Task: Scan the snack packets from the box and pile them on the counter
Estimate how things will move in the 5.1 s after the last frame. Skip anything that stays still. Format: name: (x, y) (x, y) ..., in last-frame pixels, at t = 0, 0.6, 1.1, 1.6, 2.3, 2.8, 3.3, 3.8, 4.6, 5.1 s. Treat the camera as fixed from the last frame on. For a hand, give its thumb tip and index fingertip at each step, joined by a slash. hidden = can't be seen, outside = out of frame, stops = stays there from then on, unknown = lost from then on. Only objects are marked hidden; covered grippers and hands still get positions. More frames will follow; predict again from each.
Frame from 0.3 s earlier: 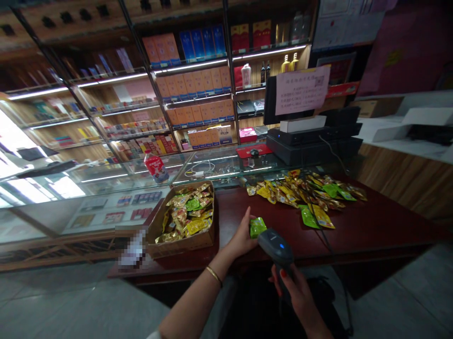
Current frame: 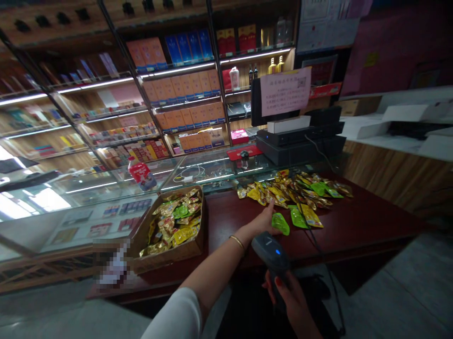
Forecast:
handheld barcode scanner: (273, 257) (281, 257) (261, 251) (264, 253) (261, 256) (261, 257) (262, 255) (268, 255) (277, 256) (272, 254)
green snack packet: (280, 223) (291, 216) stops
gold snack packet: hidden hidden hidden (215, 211) (233, 226) (235, 226) (236, 230) (254, 222) (286, 218) (286, 218)
left hand: (283, 235)/(275, 199) (254, 213)/(254, 193) (169, 213)/(173, 202) (221, 219)/(211, 202) (239, 236)/(225, 212) (240, 236)/(232, 215) (242, 237)/(236, 217) (263, 229)/(260, 224) (220, 196)/(222, 194) unknown
right hand: (276, 274)/(269, 280) (280, 280)/(275, 283) (263, 270)/(261, 275) (267, 273)/(263, 278) (263, 272)/(261, 282) (264, 273)/(261, 284) (264, 271)/(260, 282) (270, 274)/(264, 282) (277, 279)/(271, 281) unknown

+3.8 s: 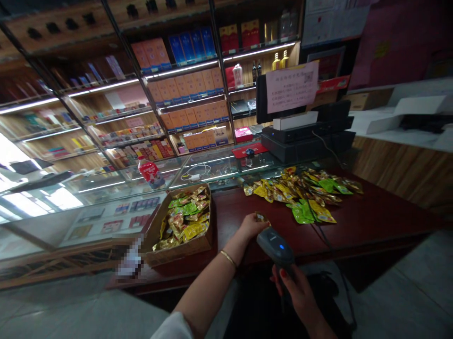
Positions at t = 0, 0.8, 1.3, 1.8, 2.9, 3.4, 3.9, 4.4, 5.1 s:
handheld barcode scanner: (277, 250) (286, 252) (281, 251) (276, 249) (260, 257) (272, 251) (287, 252) (286, 252) (276, 247)
gold snack packet: (261, 219) (293, 215) (293, 215) (293, 215) (293, 215) (293, 215) hidden hidden hidden
green snack packet: hidden hidden hidden (191, 191) (234, 223) (263, 221) (303, 208) (300, 213) (300, 213)
left hand: (270, 227)/(267, 221) (227, 194)/(229, 192) unknown

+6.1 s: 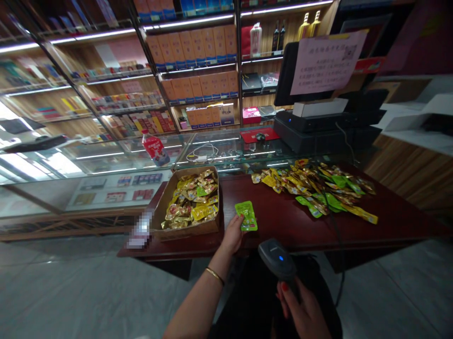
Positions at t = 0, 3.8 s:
left hand: (245, 215)/(248, 213) (246, 224)/(243, 200)

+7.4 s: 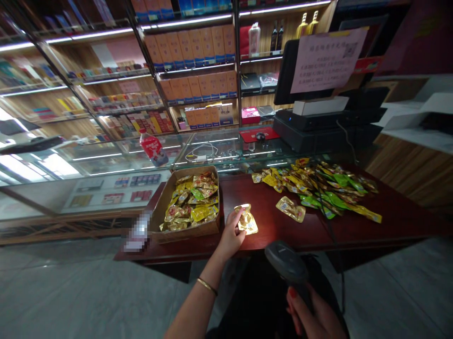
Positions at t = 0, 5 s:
left hand: (244, 232)/(244, 209) (255, 237)/(256, 213)

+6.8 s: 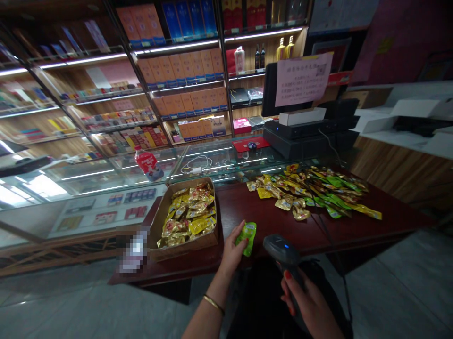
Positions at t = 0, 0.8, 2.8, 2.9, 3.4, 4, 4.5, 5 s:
handheld barcode scanner: (283, 254) (278, 257) hidden hidden hidden (289, 267) (283, 266) (272, 255)
green snack packet: (247, 238) (250, 243) (291, 211) stops
gold snack packet: hidden hidden (199, 197) (199, 196) (247, 228) stops
left hand: (248, 237)/(246, 222) (249, 237)/(250, 225) (202, 202)/(194, 188) (200, 201)/(194, 186) (240, 240)/(243, 218) (245, 236)/(239, 222) (247, 243)/(240, 222) (246, 243)/(241, 222)

